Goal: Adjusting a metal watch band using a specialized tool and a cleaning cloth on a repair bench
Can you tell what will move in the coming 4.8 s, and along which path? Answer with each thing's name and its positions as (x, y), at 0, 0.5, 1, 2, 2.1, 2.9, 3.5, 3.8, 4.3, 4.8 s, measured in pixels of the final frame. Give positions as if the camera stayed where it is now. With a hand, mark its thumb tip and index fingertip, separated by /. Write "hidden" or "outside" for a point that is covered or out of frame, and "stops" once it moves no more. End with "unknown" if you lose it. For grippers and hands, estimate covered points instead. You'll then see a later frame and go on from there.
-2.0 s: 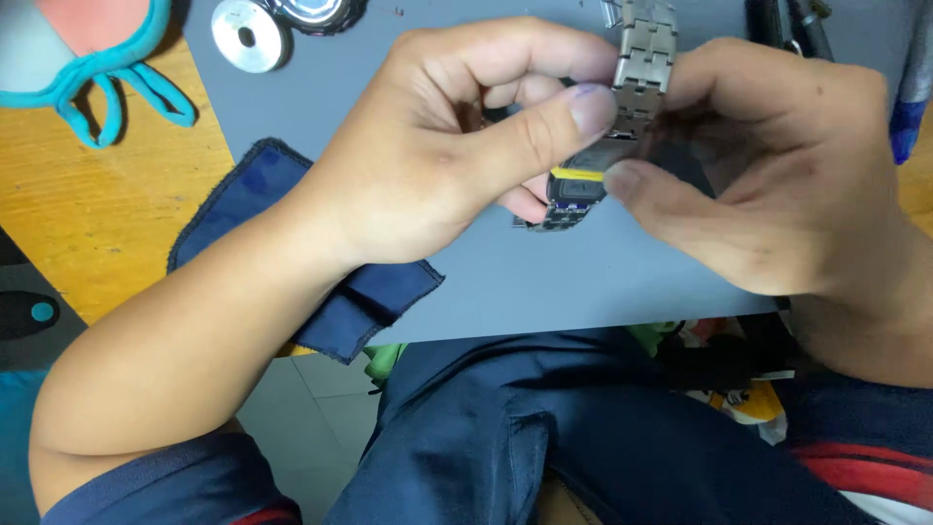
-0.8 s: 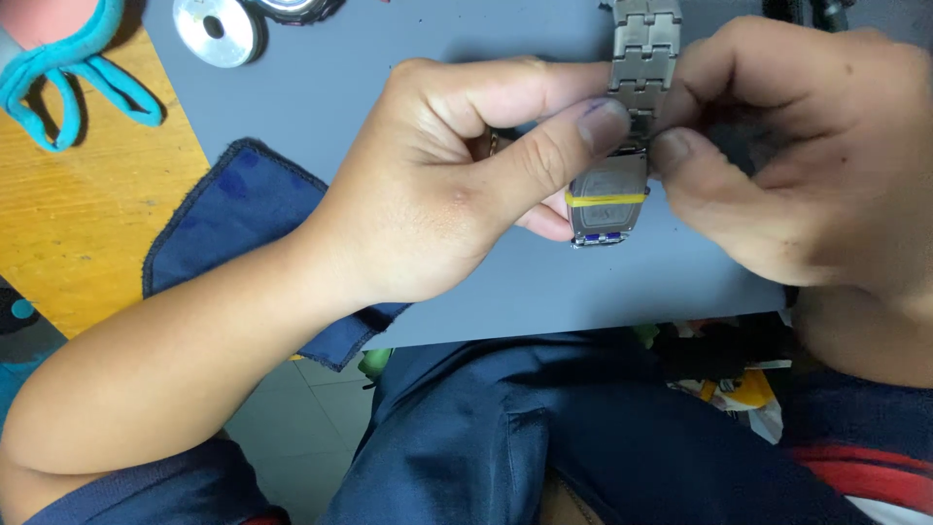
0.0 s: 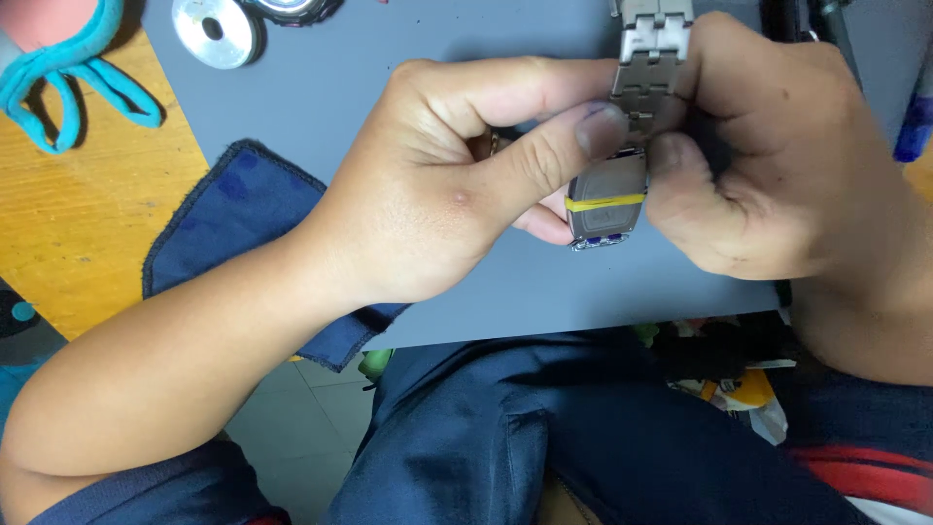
silver metal watch with yellow band around case: (609, 187) (615, 193) (611, 189) (628, 182) (631, 182) (623, 177) (609, 180) (618, 194) (609, 242) (590, 193)
left hand: (608, 132)/(647, 87) (616, 147)/(652, 105) (608, 139)/(644, 92) (605, 141)/(643, 109) (608, 144)/(643, 116) (601, 157)/(621, 115) (589, 151)/(606, 116) (598, 160)/(616, 137) (618, 198)/(625, 195) (597, 206)/(607, 205)
right hand: (675, 145)/(671, 121) (662, 147)/(661, 149) (653, 147)/(649, 153) (682, 129)/(686, 134) (687, 129)/(689, 136) (680, 136)/(682, 128) (656, 139)/(662, 136) (667, 155)/(653, 117) (678, 203)/(676, 80) (649, 172)/(668, 104)

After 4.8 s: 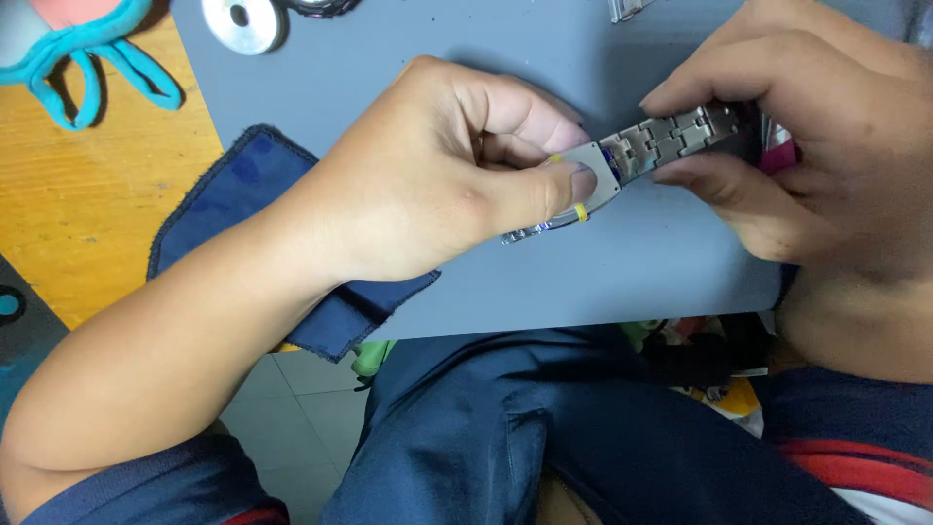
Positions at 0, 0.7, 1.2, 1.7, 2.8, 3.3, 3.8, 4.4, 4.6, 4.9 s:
silver metal watch with yellow band around case: (586, 175) (574, 178) (546, 171) (546, 171) (550, 171) (556, 170) (556, 174) (591, 201) (587, 246) (580, 273)
left hand: (592, 183)/(601, 184) (567, 203)/(581, 181) (545, 210)/(539, 155) (547, 195)/(533, 141) (550, 180)/(539, 141) (544, 179)/(541, 138) (531, 176)/(538, 145) (531, 229)/(559, 196) (572, 244)/(552, 264) (576, 283)/(549, 316)
right hand: (639, 157)/(657, 96) (640, 208)/(623, 134) (596, 179)/(597, 139) (573, 158)/(582, 142) (567, 159)/(587, 141) (567, 157)/(588, 142) (568, 161)/(589, 145) (592, 217)/(618, 202) (634, 242)/(629, 253) (629, 271)/(637, 294)

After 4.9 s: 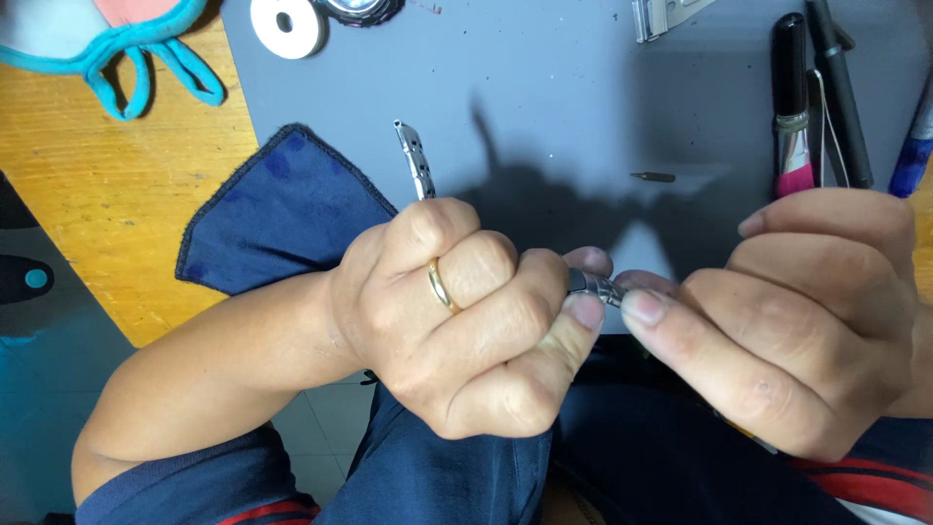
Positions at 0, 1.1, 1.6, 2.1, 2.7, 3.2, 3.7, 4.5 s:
silver metal watch with yellow band around case: (592, 286) (572, 253) (574, 247) (563, 165) (556, 144) (557, 156) (564, 157) (565, 154)
small metal pin tool bit: (653, 176) (653, 176) (653, 176) (653, 176) (660, 149) (606, 157) stops
left hand: (588, 296)/(560, 326) (580, 220)/(587, 258) (592, 213)/(601, 230) (569, 125)/(582, 117) (550, 94)/(564, 87) (543, 116)/(562, 104) (552, 117)/(568, 104) (553, 113)/(569, 100)
right hand: (641, 287)/(647, 310) (616, 232)/(601, 195) (728, 292)/(726, 126) (713, 157)/(756, 110) (650, 133)/(662, 119) (621, 134)/(620, 149) (619, 147)/(615, 152) (625, 139)/(622, 152)

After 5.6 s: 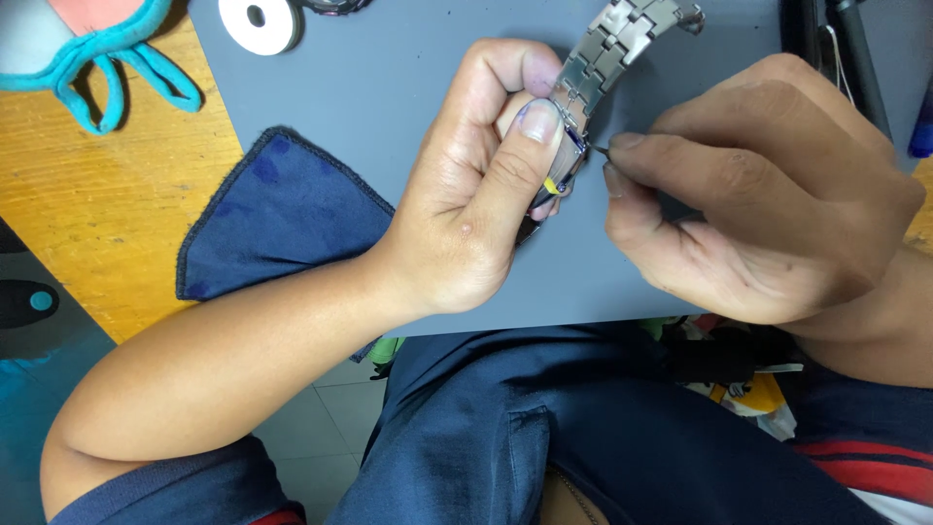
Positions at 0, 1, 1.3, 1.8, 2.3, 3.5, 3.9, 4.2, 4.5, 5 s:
small metal pin tool bit: (604, 152) (603, 153) (599, 157) (594, 160) (587, 149) (593, 141) (590, 142) (588, 146) (581, 146) (579, 147)
left hand: (547, 118)/(564, 102) (548, 124)/(562, 111) (546, 132)/(558, 119) (542, 133)/(554, 128) (535, 125)/(541, 117) (545, 121)/(548, 102) (541, 124)/(543, 103) (539, 127)/(542, 114) (537, 129)/(538, 120) (541, 136)/(539, 128)
right hand: (623, 142)/(622, 151) (621, 148)/(627, 156) (614, 198)/(614, 160) (614, 186)/(607, 161) (609, 134)/(611, 143) (599, 135)/(611, 146) (597, 139)/(609, 141) (606, 140)/(607, 147) (608, 131)/(597, 147) (606, 158)/(592, 153)

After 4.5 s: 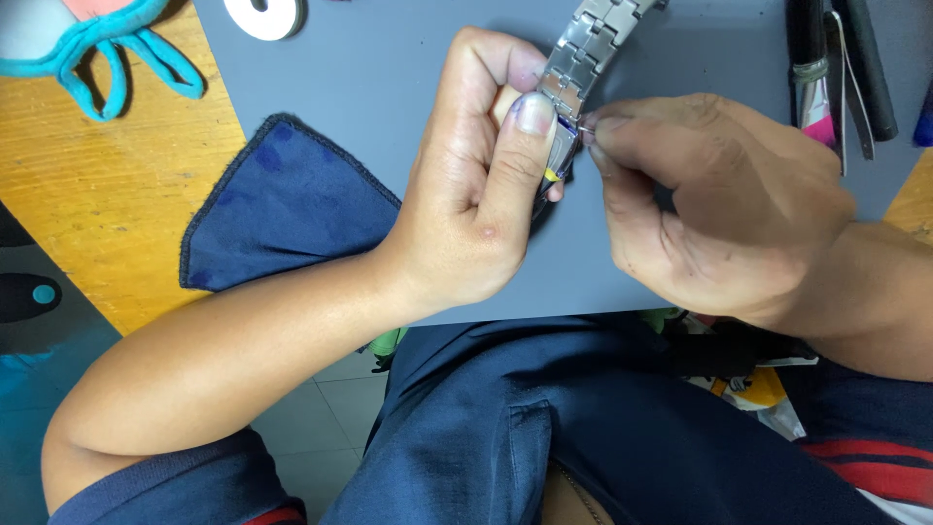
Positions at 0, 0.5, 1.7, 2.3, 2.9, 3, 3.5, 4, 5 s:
silver metal watch with yellow band around case: (561, 146) (565, 153) (562, 147) (580, 189) (599, 148) (592, 133) (608, 128) (619, 164) (633, 240)
small metal pin tool bit: (588, 130) (585, 133) (645, 109) (637, 99) (628, 88) stops
left hand: (545, 109)/(545, 103) (548, 116)/(546, 110) (552, 91)/(561, 90) (577, 131)/(583, 131) (573, 180)/(583, 118) (574, 153)/(581, 109) (584, 146)/(591, 99) (586, 164)/(610, 171) (636, 313)/(655, 217)
right hand: (614, 116)/(604, 131) (612, 145)/(598, 140) (670, 97)/(664, 114) (730, 79)/(746, 65) (677, 185)/(712, 101) (681, 153)/(723, 79) (671, 134)/(705, 70) (642, 179)/(693, 156) (681, 222)/(708, 218)

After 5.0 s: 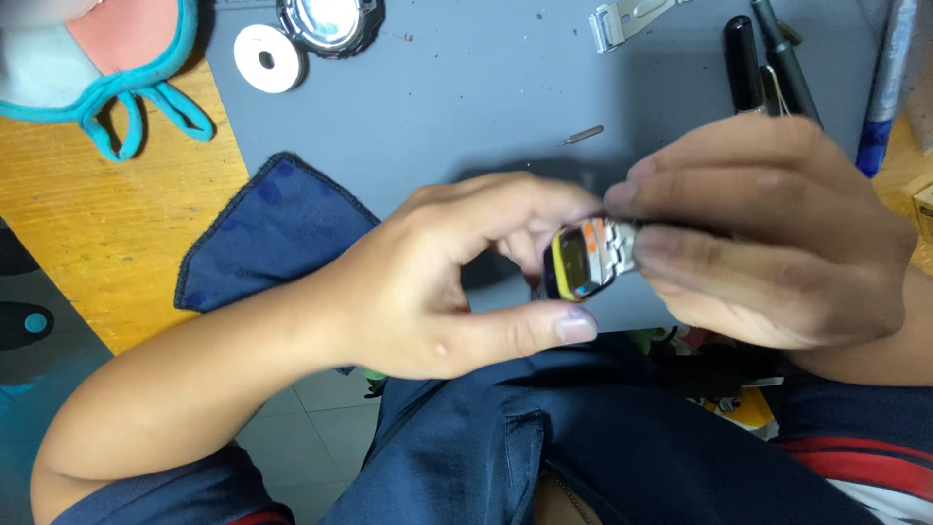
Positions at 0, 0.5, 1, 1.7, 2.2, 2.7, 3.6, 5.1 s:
silver metal watch with yellow band around case: (580, 258) (565, 203) (549, 179) (555, 186) stops
left hand: (582, 320)/(597, 238) (549, 196)/(554, 172) (554, 170)/(539, 153) (559, 178)/(519, 154) (556, 170)/(520, 163) (550, 159)/(512, 164) (552, 158)/(514, 165) (546, 152)/(522, 165)
right hand: (622, 243)/(640, 239) (596, 178)/(605, 173) (579, 183)/(609, 176) (594, 145)/(596, 155) (579, 204)/(569, 193) (541, 188)/(563, 184) stops

